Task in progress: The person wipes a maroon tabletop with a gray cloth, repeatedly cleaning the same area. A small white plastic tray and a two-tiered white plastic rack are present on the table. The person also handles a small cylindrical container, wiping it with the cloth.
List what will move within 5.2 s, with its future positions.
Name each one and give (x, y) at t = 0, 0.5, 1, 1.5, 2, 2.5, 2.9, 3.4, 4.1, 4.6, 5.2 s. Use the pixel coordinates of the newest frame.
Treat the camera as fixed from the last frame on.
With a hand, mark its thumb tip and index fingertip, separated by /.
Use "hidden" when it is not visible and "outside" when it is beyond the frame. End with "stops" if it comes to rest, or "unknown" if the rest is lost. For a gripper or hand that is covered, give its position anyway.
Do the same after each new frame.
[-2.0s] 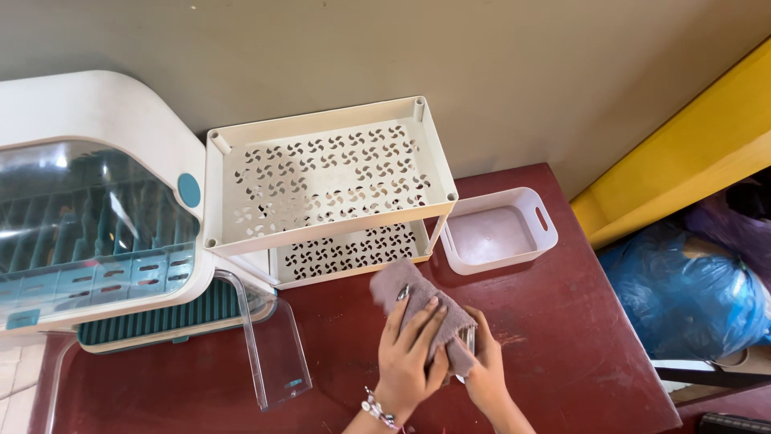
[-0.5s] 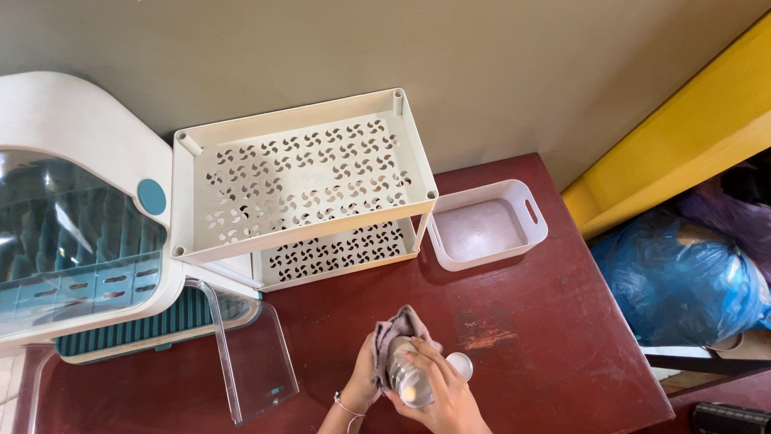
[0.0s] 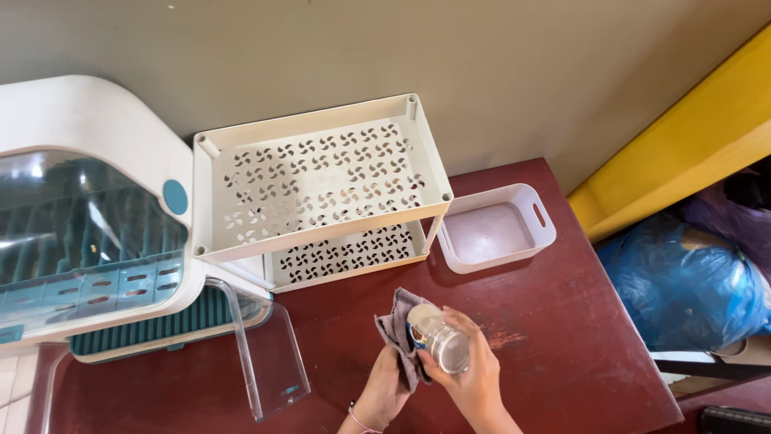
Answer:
gray cloth: (401, 328) (397, 330) (411, 342) (400, 345) (391, 344) (411, 322) (402, 326) stops
left hand: (401, 339)/(422, 335) (391, 339)/(417, 335) (398, 335)/(426, 333) (381, 334)/(410, 327) (367, 332)/(393, 324) (416, 343)/(418, 319) (422, 365)/(419, 339) (422, 362)/(418, 340) (423, 359)/(418, 330) (426, 362)/(418, 336) (430, 357)/(420, 331)
right hand: (423, 352)/(452, 317) (415, 365)/(446, 323) (419, 360)/(446, 318) (410, 354)/(439, 310) (410, 338)/(452, 294) (407, 344)/(409, 321) (418, 336)/(417, 319) (418, 343)/(423, 322) (423, 337)/(424, 317) (425, 338)/(428, 318) (430, 344)/(428, 319)

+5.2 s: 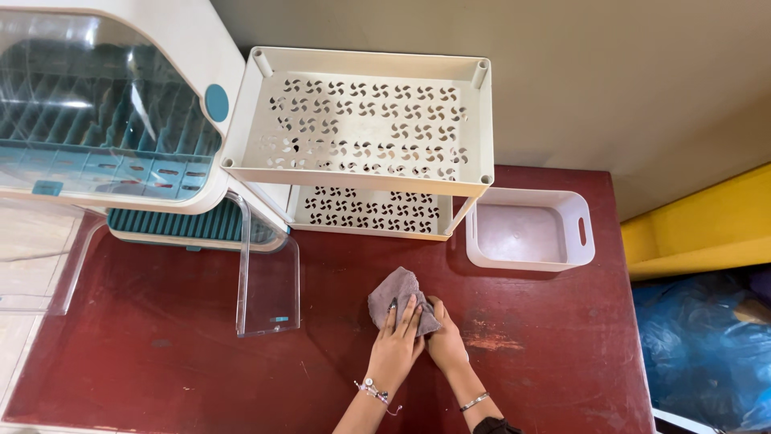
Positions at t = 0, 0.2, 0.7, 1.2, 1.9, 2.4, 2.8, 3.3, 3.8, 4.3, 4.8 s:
gray cloth: (399, 299) (404, 309) (402, 303) (404, 305) (401, 294) (404, 284) (402, 288) (404, 290) (379, 295) (402, 291) (400, 287)
left hand: (420, 336)/(417, 308) (424, 344)/(414, 317) (427, 338)/(421, 309) (420, 336)/(417, 316) (419, 333)/(417, 304) (417, 324)/(417, 297) (418, 326)/(416, 299) (414, 330)/(413, 303) (384, 323)/(381, 300) (420, 345)/(420, 316) (420, 334)/(422, 304)
right hand: (424, 324)/(429, 300) (422, 317)/(428, 300) (424, 320)/(429, 296) (420, 318)/(427, 296) (419, 319)/(432, 295) (420, 313)/(432, 287) (421, 313)/(429, 284) (420, 314)/(427, 285) (409, 335)/(417, 298) (417, 325)/(422, 300) (414, 332)/(424, 292)

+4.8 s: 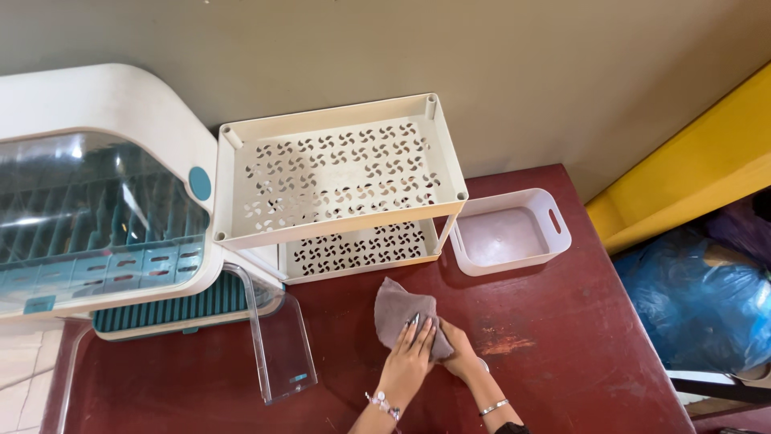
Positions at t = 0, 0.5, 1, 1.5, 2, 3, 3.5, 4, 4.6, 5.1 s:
gray cloth: (406, 316) (407, 319) (408, 312) (413, 303) (415, 307) (415, 304) (416, 309) (417, 305) (420, 309) (397, 323)
small clear labeled jar: (436, 337) (440, 336) (442, 329) (444, 323) (446, 317) (444, 317) (446, 320) (444, 322) (442, 324) (435, 327)
left hand: (436, 357)/(431, 327) (434, 367)/(427, 341) (434, 359)/(434, 325) (439, 339)/(433, 302) (447, 355)/(437, 316) (442, 346)/(430, 310) (444, 363)/(439, 321) (449, 348)/(444, 313) (428, 365)/(435, 330) (384, 365)/(386, 333)
right hand: (429, 357)/(429, 315) (436, 345)/(433, 314) (434, 342)/(435, 310) (435, 337)/(438, 298) (444, 319)/(442, 299) (448, 325)/(440, 300) (453, 317)/(445, 297) (448, 332)/(447, 301) (441, 342)/(440, 303) (427, 347)/(435, 308)

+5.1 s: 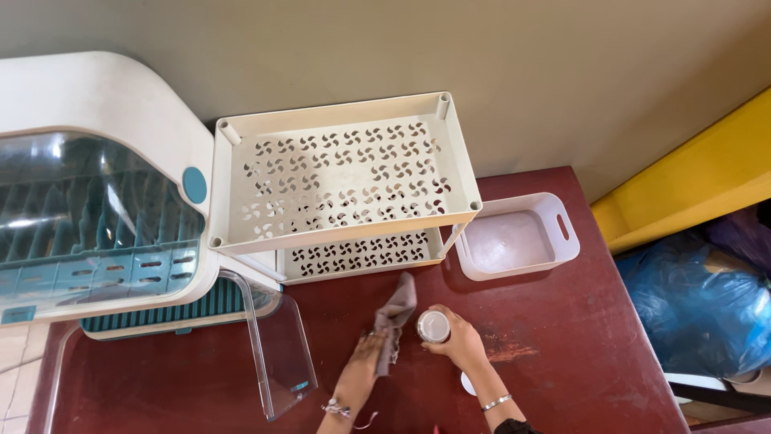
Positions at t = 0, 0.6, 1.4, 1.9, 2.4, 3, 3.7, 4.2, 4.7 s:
gray cloth: (393, 319) (385, 321) (384, 329) (396, 332) (412, 340) (405, 304) stops
small clear labeled jar: (432, 327) (422, 334) (405, 345) (401, 365) (426, 353) (457, 346) (450, 361) (475, 358) (478, 369)
round silver and white jar lid: (469, 382) (469, 382) (469, 382) (469, 382) (469, 382) (469, 382) (493, 359) (506, 357) (511, 363)
left hand: (378, 361)/(381, 330) (424, 362)/(427, 321) (380, 317)/(405, 312) (372, 322)/(404, 306) (387, 325)/(411, 306) (470, 376)/(443, 324) (465, 378)/(440, 339) (492, 382)/(475, 330) (493, 397)/(487, 335)
right hand: (423, 347)/(433, 308) (409, 352)/(410, 332) (390, 364)/(424, 324) (387, 386)/(417, 341) (413, 372)/(437, 326) (452, 364)/(465, 325) (482, 379)/(490, 321) (503, 385)/(488, 329) (516, 388)/(492, 351)

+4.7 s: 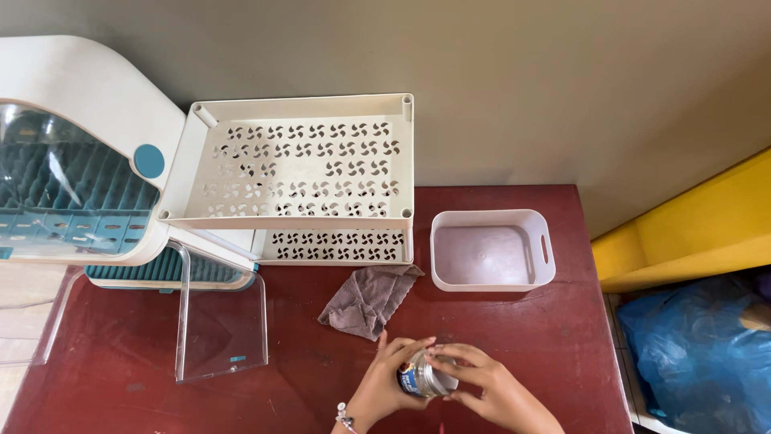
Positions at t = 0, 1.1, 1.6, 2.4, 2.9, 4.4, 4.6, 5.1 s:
gray cloth: (369, 299) (369, 299) (369, 299) (369, 299) (370, 298) (406, 320) (409, 315) (412, 330)
small clear labeled jar: (418, 375) (422, 358) (415, 344) (421, 330) (410, 342) hidden hidden hidden
round silver and white jar lid: (441, 374) (437, 347) (427, 332) (423, 324) (410, 338) hidden hidden hidden
left hand: (428, 406)/(434, 343) (439, 390)/(427, 330) (436, 377)/(418, 316) (425, 360)/(408, 299) (362, 335)/(348, 320) (425, 365)/(422, 328) (429, 354)/(425, 319) (425, 372)/(419, 343)
right hand: (448, 401)/(427, 359) (424, 348)/(432, 313) (431, 351)/(452, 283) (421, 326)/(434, 298) (400, 360)/(419, 318) (417, 353)/(419, 329) (417, 358)/(419, 331) (422, 349)/(418, 330)

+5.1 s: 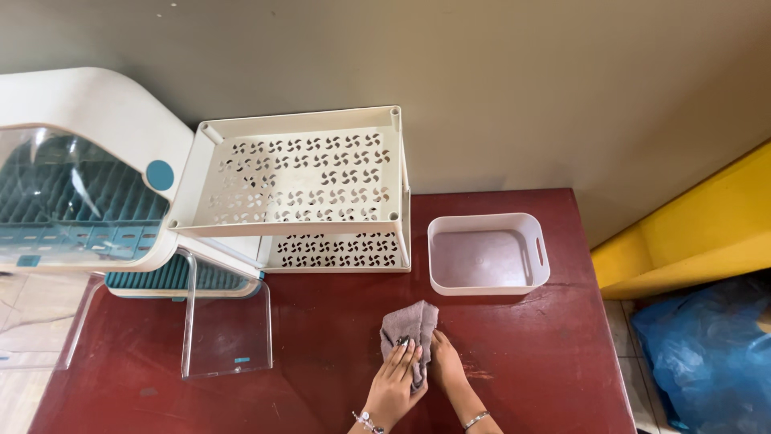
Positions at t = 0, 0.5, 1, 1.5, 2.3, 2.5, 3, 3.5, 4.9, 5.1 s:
gray cloth: (410, 333) (409, 328) (409, 325) (406, 336) (410, 323) (403, 327) (405, 329) (409, 314) (414, 314) (416, 316)
left hand: (424, 375)/(418, 346) (430, 357)/(426, 326) (431, 355)/(428, 324) (426, 368)/(426, 341) (418, 329)/(415, 315) (424, 351)/(411, 321) (448, 363)/(445, 330) (434, 320)/(427, 304) (432, 331)/(400, 309) (428, 342)/(411, 325)
right hand: (425, 354)/(421, 335) (419, 364)/(420, 330) (420, 365)/(423, 330) (424, 352)/(421, 330) (422, 369)/(426, 326) (428, 365)/(428, 327) (422, 351)/(430, 324) (415, 370)/(426, 326) (420, 359)/(425, 329) (418, 362)/(425, 326)

